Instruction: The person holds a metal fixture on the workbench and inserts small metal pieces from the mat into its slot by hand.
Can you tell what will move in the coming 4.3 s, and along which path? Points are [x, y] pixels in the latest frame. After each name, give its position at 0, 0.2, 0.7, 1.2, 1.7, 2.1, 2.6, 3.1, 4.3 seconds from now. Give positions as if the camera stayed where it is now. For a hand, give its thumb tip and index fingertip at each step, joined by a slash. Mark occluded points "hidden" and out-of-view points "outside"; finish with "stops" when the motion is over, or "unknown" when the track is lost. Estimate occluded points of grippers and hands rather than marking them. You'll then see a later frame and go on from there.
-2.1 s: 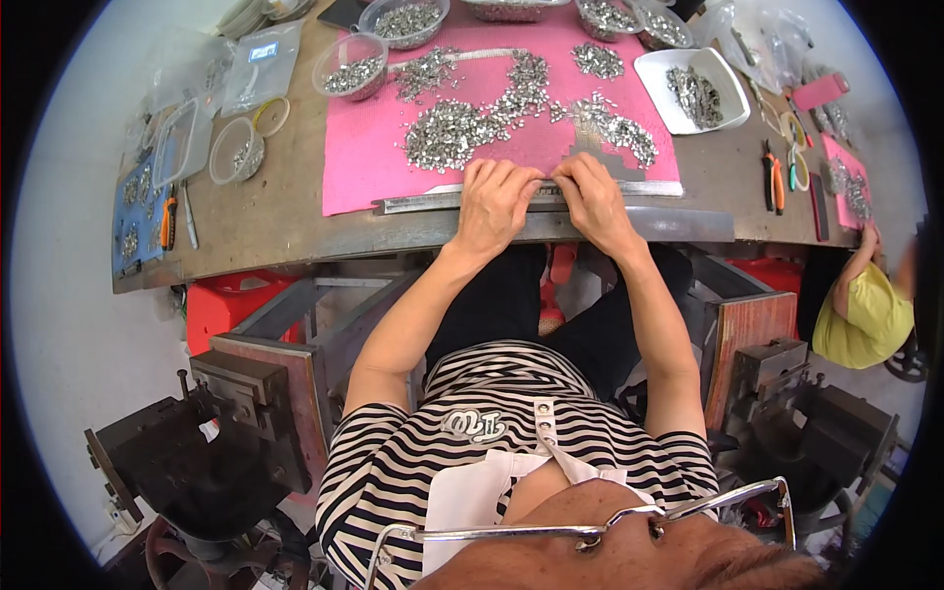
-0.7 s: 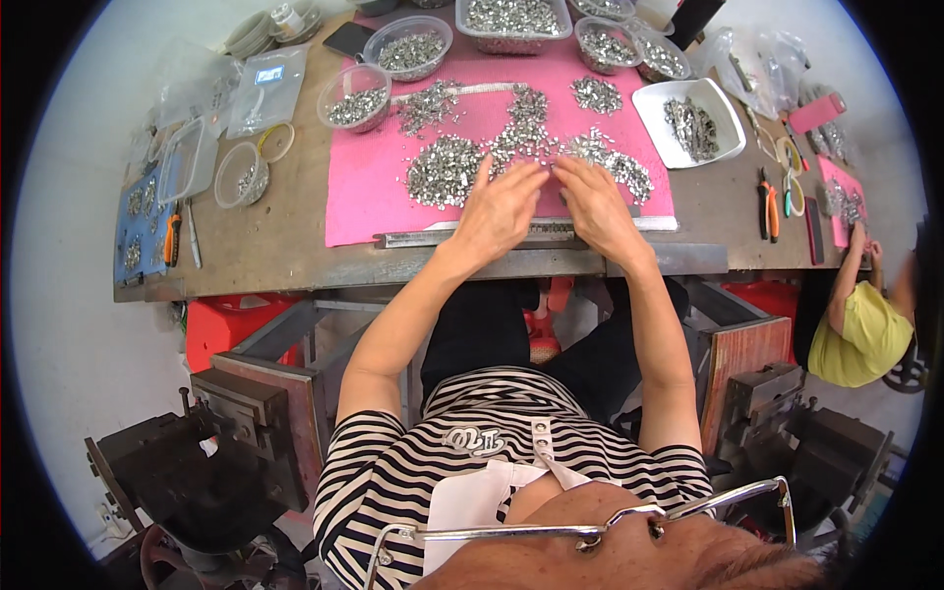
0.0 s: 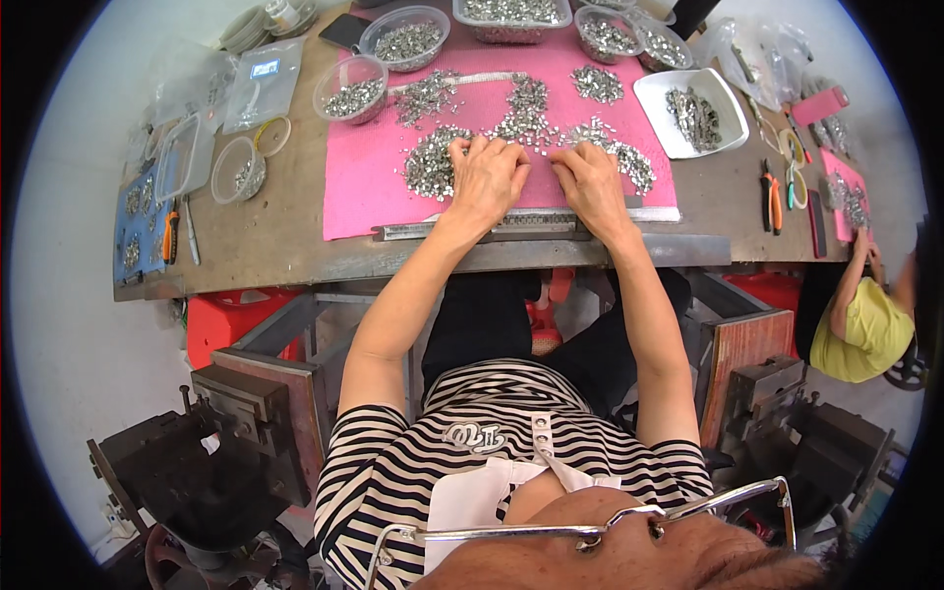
long slotted metal fixture bar: [417, 230] [417, 230] [417, 230] [417, 230] [417, 230] [417, 230] [433, 228] [425, 235] [539, 218]
left hand: [526, 169]/[521, 163] [525, 168]/[521, 164] [551, 222]/[548, 214] [546, 217]/[544, 204] [543, 212]/[540, 202] [538, 209]/[538, 202] [432, 224]/[427, 213] [405, 250]/[393, 226] [539, 231]/[543, 206]
right hand: [557, 166]/[557, 159] [553, 165]/[555, 160] [570, 220]/[571, 212] [565, 166]/[565, 160] [563, 184]/[565, 177] [570, 220]/[573, 213] [565, 214]/[568, 209] [599, 208]/[602, 202] [602, 233]/[598, 216]

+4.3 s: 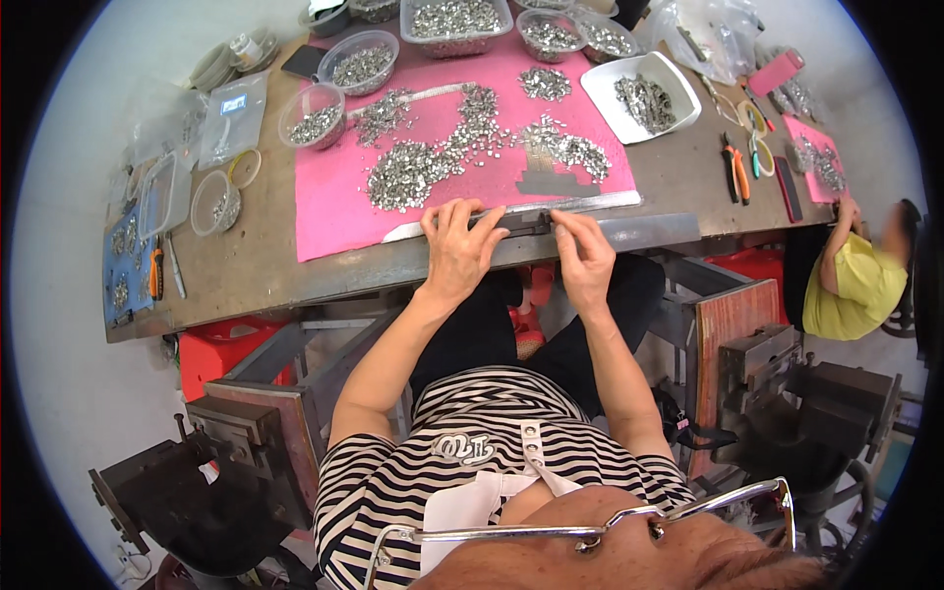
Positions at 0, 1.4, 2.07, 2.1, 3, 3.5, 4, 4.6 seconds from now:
long slotted metal fixture bar: [499, 223] [488, 230] [488, 230] [488, 230] [509, 228] [514, 224] [522, 222] [487, 228]
left hand: [501, 235]/[501, 211] [457, 110]/[458, 106] [480, 196]/[479, 192] [481, 196]/[479, 193] [512, 224]/[511, 219] [518, 226]/[516, 220] [522, 240]/[522, 227] [457, 117]/[453, 116]
right hand: [561, 229]/[556, 213] [564, 111]/[571, 111] [512, 193]/[511, 185] [513, 193]/[512, 185] [538, 228]/[537, 218] [548, 220]/[541, 214] [546, 207]/[542, 201] [499, 117]/[501, 115]

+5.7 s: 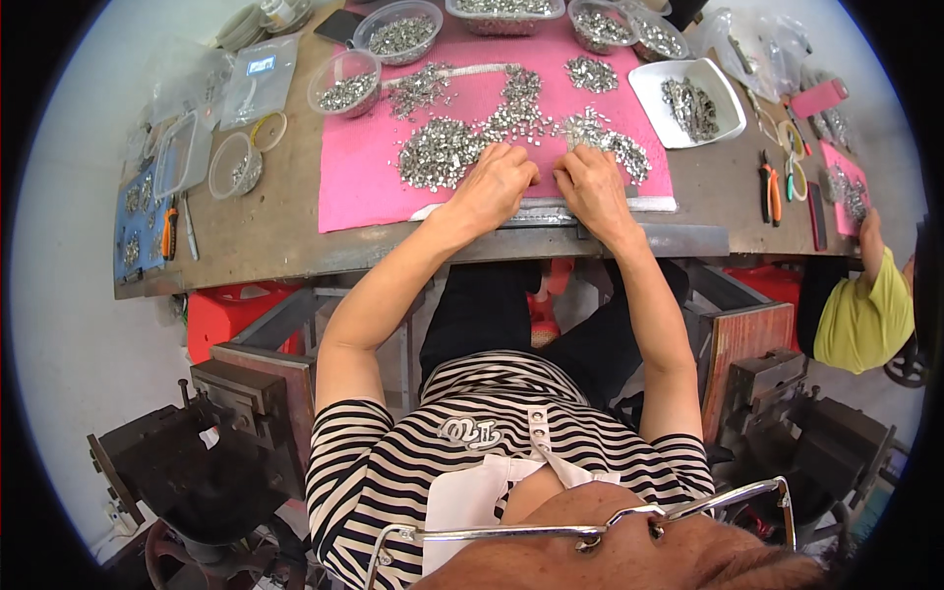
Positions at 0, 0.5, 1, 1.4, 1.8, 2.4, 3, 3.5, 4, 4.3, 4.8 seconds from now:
left hand: [523, 181]/[532, 178] [533, 174]/[533, 169] [533, 177]/[533, 174] [534, 177]/[533, 174] [538, 199]/[537, 195] [543, 217]/[545, 212] [556, 187]/[571, 145] [560, 179]/[585, 158] [568, 162]/[566, 153] [564, 168]/[560, 163] [562, 168]/[560, 163]
right hand: [558, 172]/[559, 168] [563, 213]/[564, 206] [560, 217]/[560, 210] [561, 218]/[560, 210] [564, 217]/[561, 206] [577, 207]/[570, 202] [591, 184]/[589, 155] [598, 196]/[593, 169] [594, 168]/[590, 160] [583, 164]/[580, 157] [591, 187]/[596, 184]

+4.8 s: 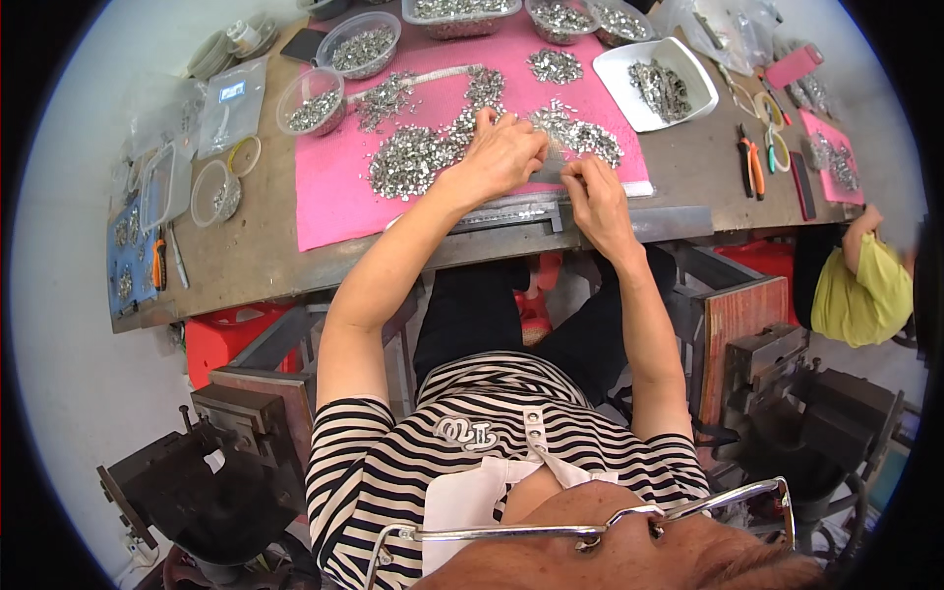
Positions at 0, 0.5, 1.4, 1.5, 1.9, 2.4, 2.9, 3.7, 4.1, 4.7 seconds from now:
long slotted metal fixture bar: [504, 215] [504, 215] [504, 215] [504, 215] [504, 215] [504, 215] [504, 215] [495, 218] [476, 226] [469, 220]
left hand: [535, 163]/[533, 159] [533, 163]/[533, 159] [512, 205]/[510, 199] [512, 204]/[512, 199] [520, 207]/[517, 202] [522, 209]/[517, 205] [524, 218]/[522, 210] [514, 224]/[518, 198] [445, 134]/[451, 120] [407, 106]/[403, 87]
right hand: [566, 180]/[570, 176] [545, 209]/[550, 205] [544, 212]/[547, 207] [544, 212]/[547, 207] [549, 194]/[549, 189] [544, 174]/[548, 171] [547, 196]/[551, 193] [537, 210]/[537, 207] [558, 199]/[556, 196] [555, 201]/[553, 196]

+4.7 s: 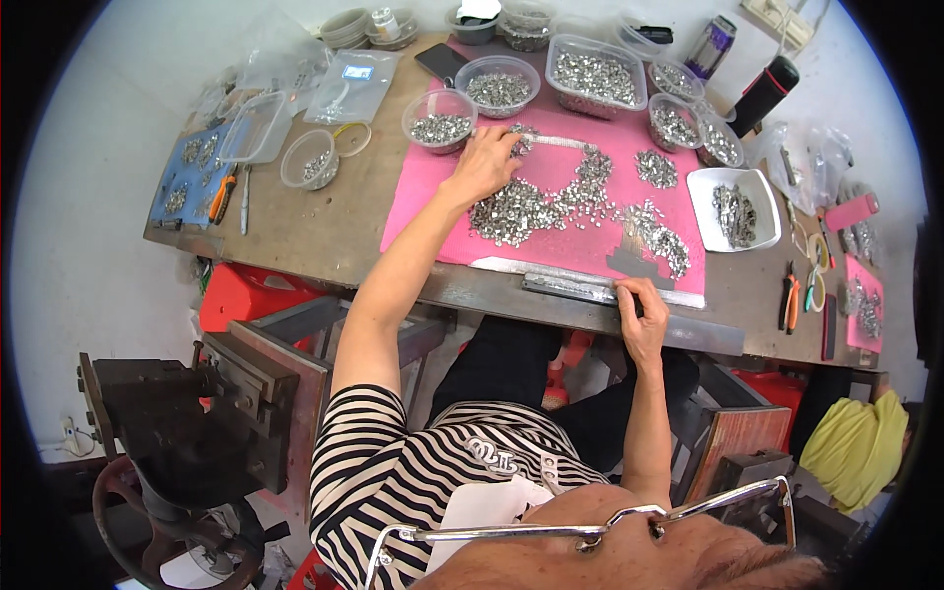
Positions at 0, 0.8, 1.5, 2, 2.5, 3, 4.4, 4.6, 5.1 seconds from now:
pinch of small silver metal pieces: [518, 140] [512, 138] [576, 244] stops
left hand: [516, 157]/[518, 139] [512, 143]/[513, 141] [568, 241]/[578, 236] [552, 237]/[565, 233] [550, 240]/[555, 235] [550, 256]/[550, 251] [542, 285]/[542, 277] [542, 287]/[544, 280] [545, 292]/[546, 278]
right hand: [620, 289]/[620, 285] [622, 288]/[621, 285] [606, 258]/[603, 248] [595, 252]/[600, 246] [597, 262]/[601, 258] [566, 285]/[570, 282] [597, 251]/[603, 246] [599, 247]/[604, 242] [566, 287]/[569, 283]

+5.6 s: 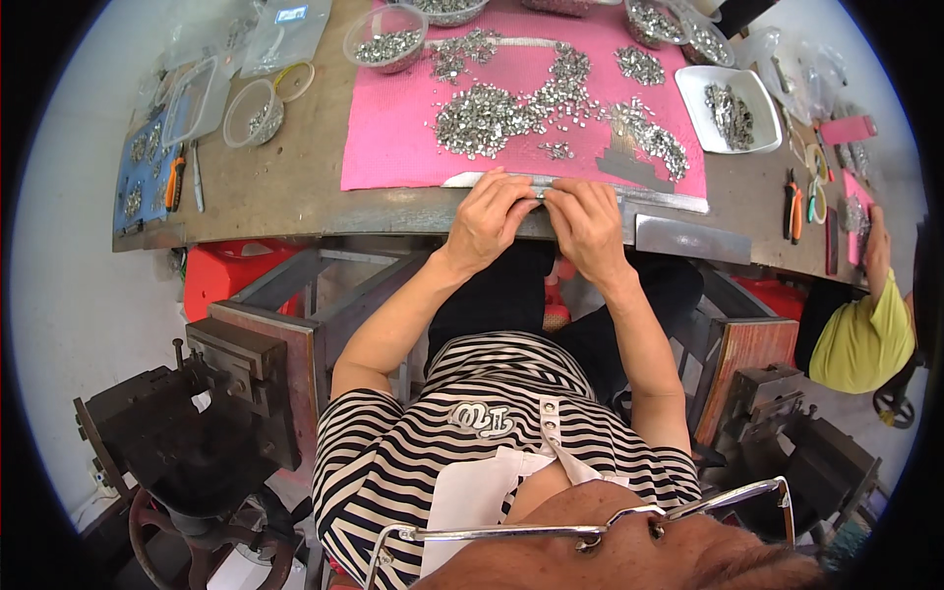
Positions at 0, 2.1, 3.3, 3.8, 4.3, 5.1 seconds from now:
left hand: [532, 203]/[528, 190] [529, 165]/[530, 159] [549, 202]/[552, 196] [545, 147]/[546, 137] [541, 161]/[539, 153] [539, 155]/[538, 152]
right hand: [552, 203]/[554, 193] [565, 194]/[570, 192] [581, 157]/[586, 152] [583, 155]/[582, 148] [587, 160]/[591, 154] [577, 200]/[580, 194]

